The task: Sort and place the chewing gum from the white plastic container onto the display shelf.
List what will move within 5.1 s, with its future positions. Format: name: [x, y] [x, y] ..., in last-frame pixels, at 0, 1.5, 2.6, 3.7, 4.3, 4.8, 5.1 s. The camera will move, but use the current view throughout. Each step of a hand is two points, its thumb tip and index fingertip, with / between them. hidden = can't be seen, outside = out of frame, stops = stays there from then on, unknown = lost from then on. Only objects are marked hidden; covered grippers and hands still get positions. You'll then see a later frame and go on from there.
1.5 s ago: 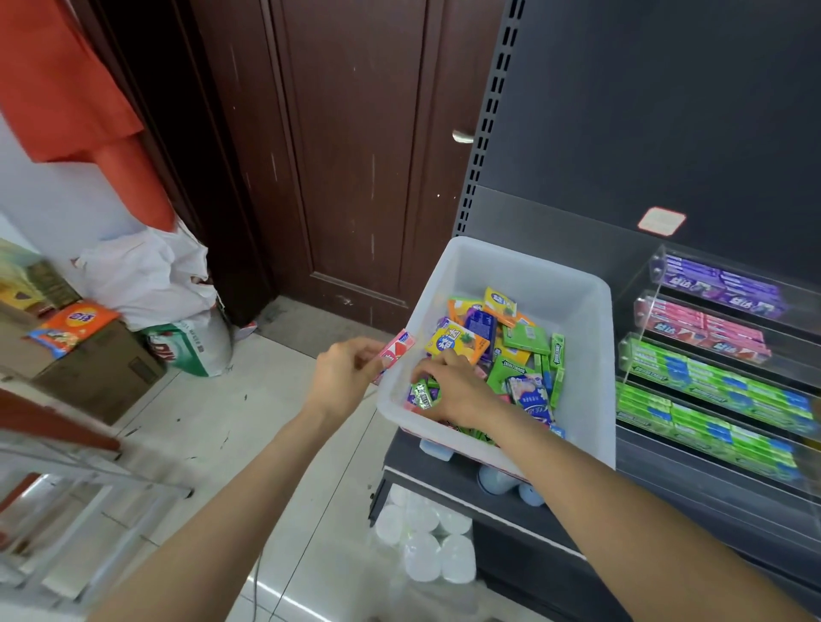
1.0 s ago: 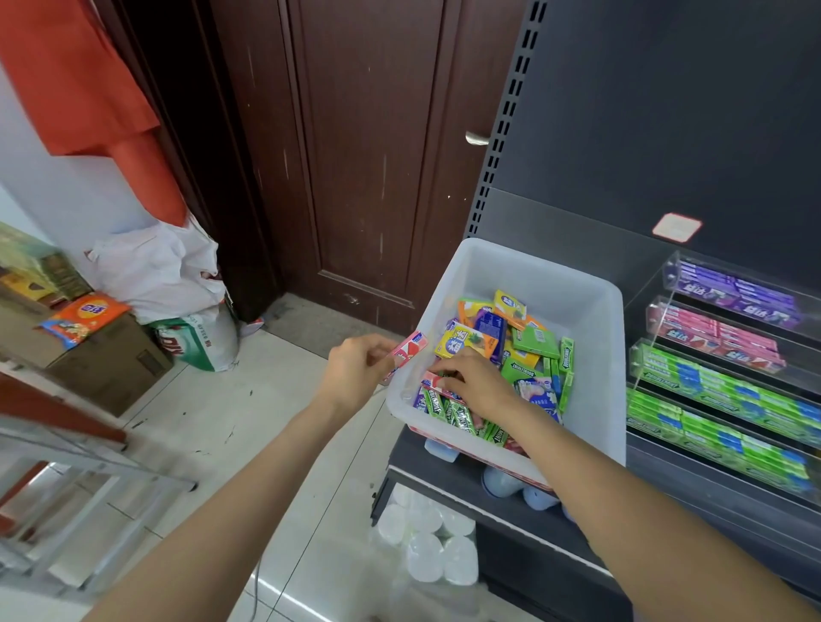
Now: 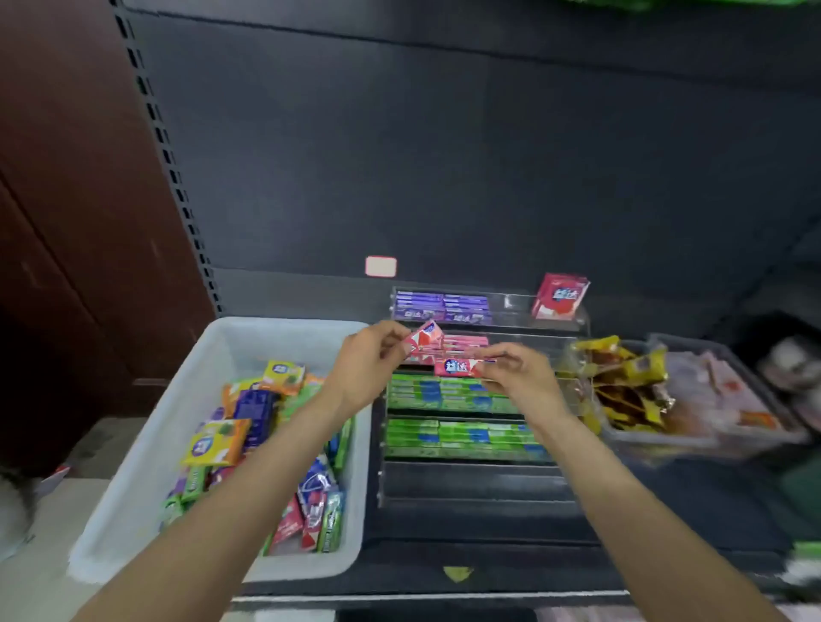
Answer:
pink gum stick pack: [423, 339] [520, 328] hidden [521, 351] stops
pink gum stick pack: [459, 367] [523, 360] stops
pink gum stick pack: [312, 523] [312, 523] [312, 523] [312, 523] [300, 441] [257, 457] [250, 463]
left hand: [407, 344]/[410, 342] [493, 333]/[499, 317] [454, 348]/[454, 335] [333, 501]/[333, 421] [310, 430]/[303, 418] [271, 441]/[264, 429] [263, 450]/[259, 436]
right hand: [476, 369]/[473, 358] [540, 323]/[534, 315] [486, 340]/[476, 331] [348, 457]/[359, 399] [347, 453]/[355, 401] [329, 497]/[306, 446] [344, 494]/[301, 431]

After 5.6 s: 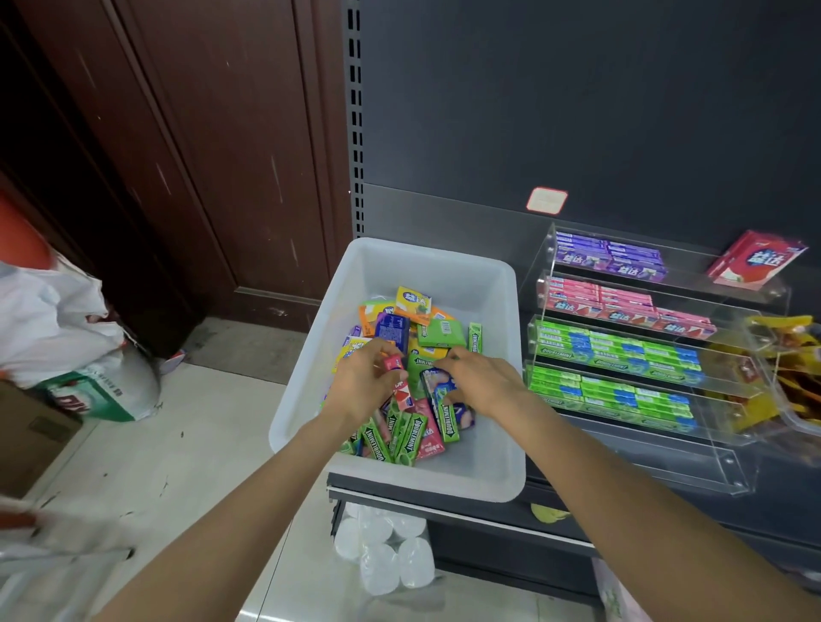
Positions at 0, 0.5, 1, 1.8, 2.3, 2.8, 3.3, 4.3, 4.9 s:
pink gum stick pack: [399, 382] [389, 369] [479, 330] [693, 300] [685, 313] stops
green and blue Doublemint gum pack: [445, 413] [430, 386] [532, 338] outside [802, 320] [754, 354] [645, 434] [543, 443] [550, 445]
left hand: [404, 370]/[400, 355] [394, 358]/[389, 345] [469, 315]/[468, 306] [681, 292]/[689, 285] [685, 304]/[684, 297] [681, 334]/[679, 318] [593, 437]/[580, 381] [539, 462]/[519, 401] [596, 447]/[585, 425]
right hand: [445, 395]/[431, 357] [427, 368]/[430, 360] [543, 332]/[541, 317] outside [813, 317]/outside [766, 357]/[783, 349] [659, 445]/[677, 440] [564, 457]/[552, 433] [627, 456]/[605, 439]

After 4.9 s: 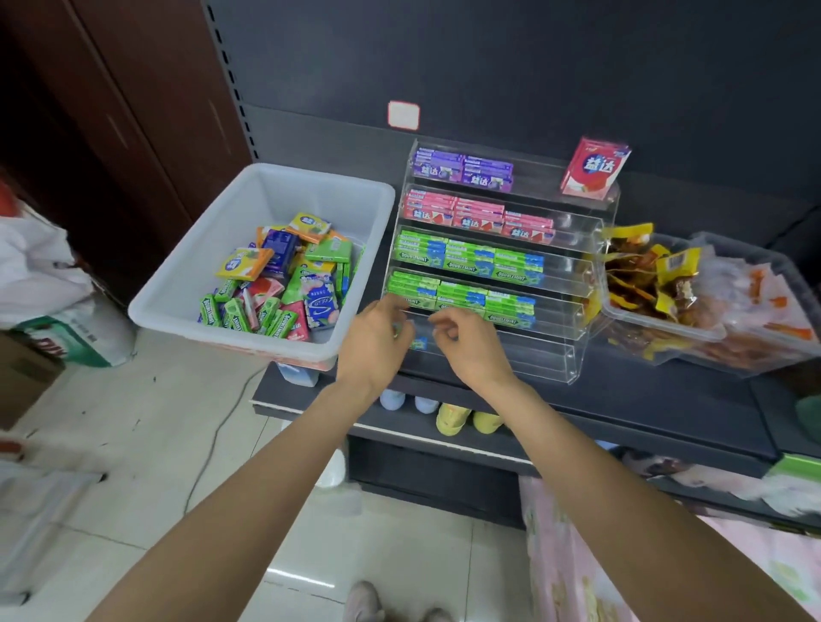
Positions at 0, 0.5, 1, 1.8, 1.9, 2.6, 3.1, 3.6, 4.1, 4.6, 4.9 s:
green Doublemint gum pack: hidden hidden [258, 306] [258, 310] [256, 308] [192, 255] [170, 258] [273, 245] [383, 274] [374, 278] [388, 287]
green Doublemint gum pack: hidden hidden hidden hidden hidden hidden [231, 319] [312, 272] [429, 320] [398, 331] [412, 332]
left hand: [406, 317]/[404, 301] [220, 271]/[206, 237] [193, 302]/[173, 239] [197, 298]/[177, 243] [195, 297]/[175, 241] [177, 259]/[187, 248] [153, 259]/[160, 254] [257, 246]/[263, 239] [369, 274]/[373, 271] [359, 276]/[363, 272] [370, 281]/[377, 275]
right hand: [438, 327]/[428, 316] [298, 278]/[295, 263] [251, 304]/[265, 292] [250, 314]/[262, 303] [252, 309]/[260, 302] [201, 250]/[197, 237] [217, 315]/[211, 310] [324, 269]/[315, 256] [444, 321]/[442, 312] [418, 330]/[401, 320] [411, 294]/[403, 282]

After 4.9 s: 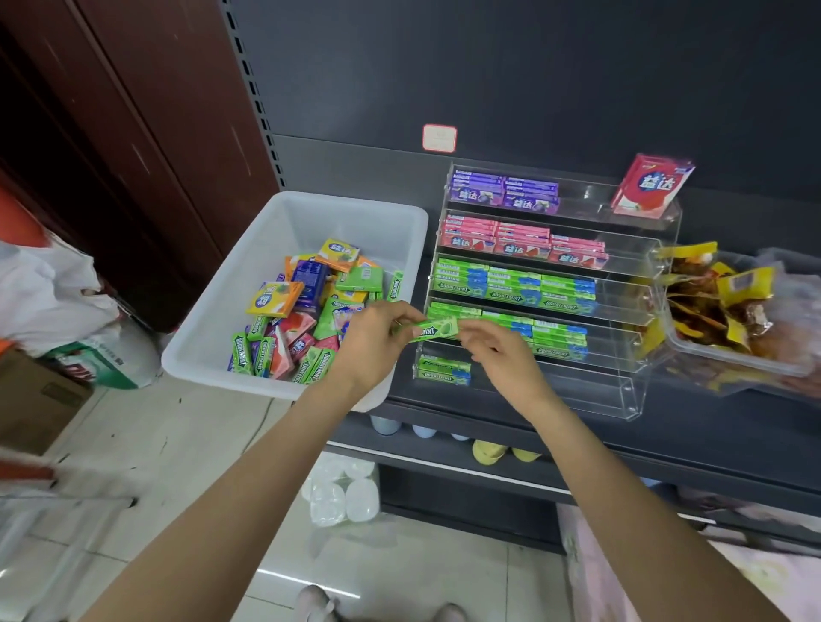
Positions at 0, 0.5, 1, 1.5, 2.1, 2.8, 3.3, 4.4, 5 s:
green Doublemint gum pack: [435, 330] [496, 354] [502, 353] [470, 364] [457, 366] [457, 363] hidden [443, 360] [443, 360]
green Doublemint gum pack: hidden hidden hidden [261, 328] [261, 328] [261, 328] [261, 328] [258, 316] [234, 293]
left hand: [418, 325]/[423, 317] [452, 377]/[458, 350] [447, 378]/[455, 348] [430, 395]/[451, 350] [434, 393]/[455, 347] [447, 379]/[455, 347] [361, 320]/[358, 304] [210, 316]/[215, 277] [221, 304]/[226, 270]
right hand: [460, 335]/[450, 321] [513, 363]/[515, 354] [520, 364]/[522, 354] [494, 369]/[484, 360] [471, 381]/[463, 355] [472, 375]/[471, 347] [403, 330]/[392, 322] [250, 334]/[257, 298] [250, 277]/[245, 279]

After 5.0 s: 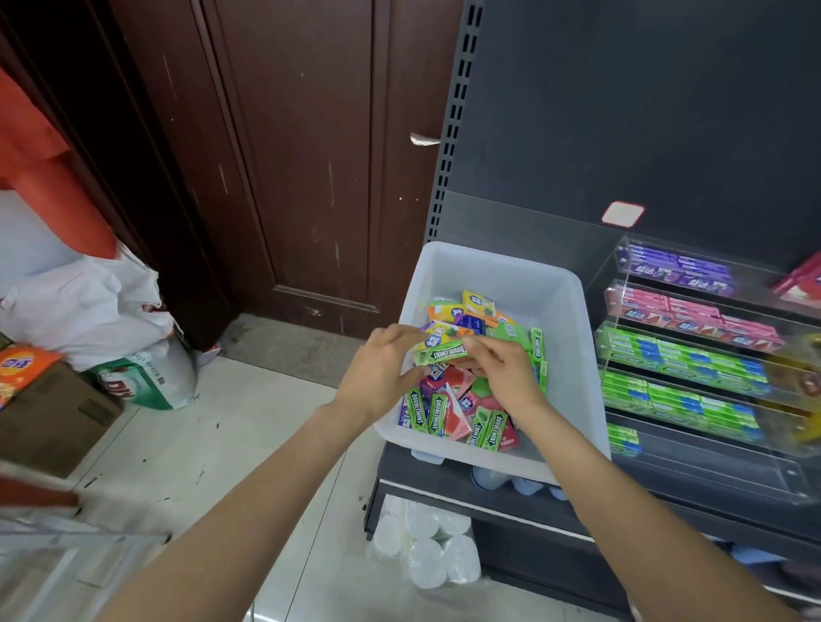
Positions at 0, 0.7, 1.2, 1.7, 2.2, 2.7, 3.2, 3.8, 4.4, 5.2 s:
green Doublemint gum pack: [441, 353] [416, 351] [553, 361] [677, 400] [678, 403] [671, 407] [715, 434] [672, 461] stops
green and blue Doublemint gum pack: [437, 413] [444, 406] [601, 384] [690, 436] [654, 438] [618, 422] stops
left hand: [427, 363]/[425, 326] [410, 358]/[408, 346] [551, 364]/[538, 342] [679, 405]/[657, 382] [678, 407]/[655, 385] [672, 411]/[653, 389] [704, 451]/[691, 429] [633, 479]/[640, 425] [652, 418]/[647, 394] [501, 423]/[507, 406]
right hand: [462, 338]/[450, 338] [442, 406]/[444, 379] [604, 373]/[595, 345] [708, 447]/[687, 421] [681, 445]/[676, 438] [644, 441]/[633, 417] [725, 435]/[732, 444] [677, 469]/[665, 447] [662, 434]/[646, 412] [587, 427]/[608, 374]

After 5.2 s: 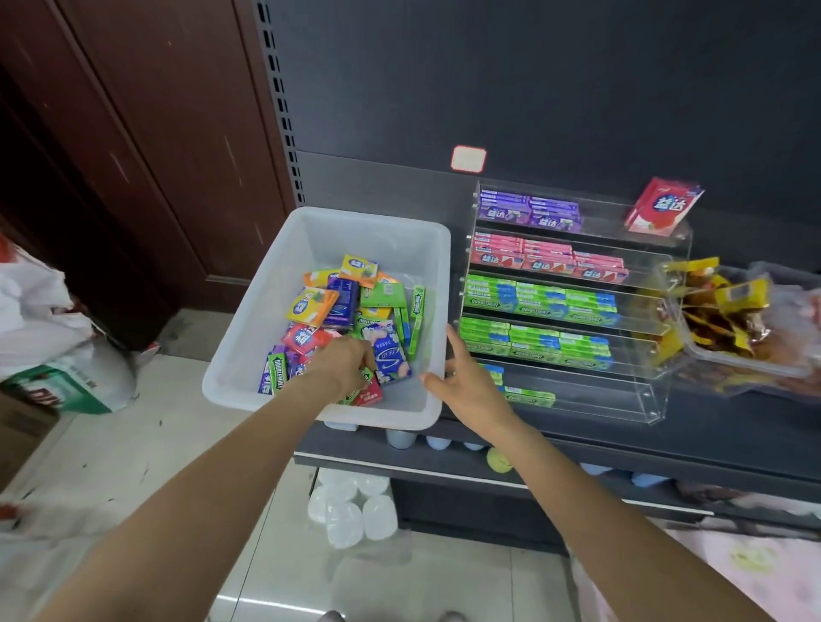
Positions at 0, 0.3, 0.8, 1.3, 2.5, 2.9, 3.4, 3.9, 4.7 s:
green Doublemint gum pack: [361, 381] [374, 358] [457, 311] [461, 299] [520, 388] [531, 388] [546, 388] stops
green Doublemint gum pack: [418, 305] [418, 305] [418, 305] [417, 301] [493, 351] [536, 364] [583, 372] [567, 370] [518, 381]
left hand: [361, 380]/[369, 363] [381, 338]/[381, 326] [413, 325]/[412, 304] [418, 346]/[419, 301] [519, 379]/[491, 315] [565, 399]/[537, 327] [524, 392]/[523, 360] [509, 395]/[527, 372] [490, 392]/[493, 362]
right hand: [419, 371]/[448, 319] [421, 365]/[441, 321] [453, 320]/[447, 319] [469, 302]/[457, 298] [536, 385]/[521, 379] [546, 365]/[538, 350] [590, 370]/[596, 349] [585, 371]/[600, 366] [538, 385]/[527, 371]

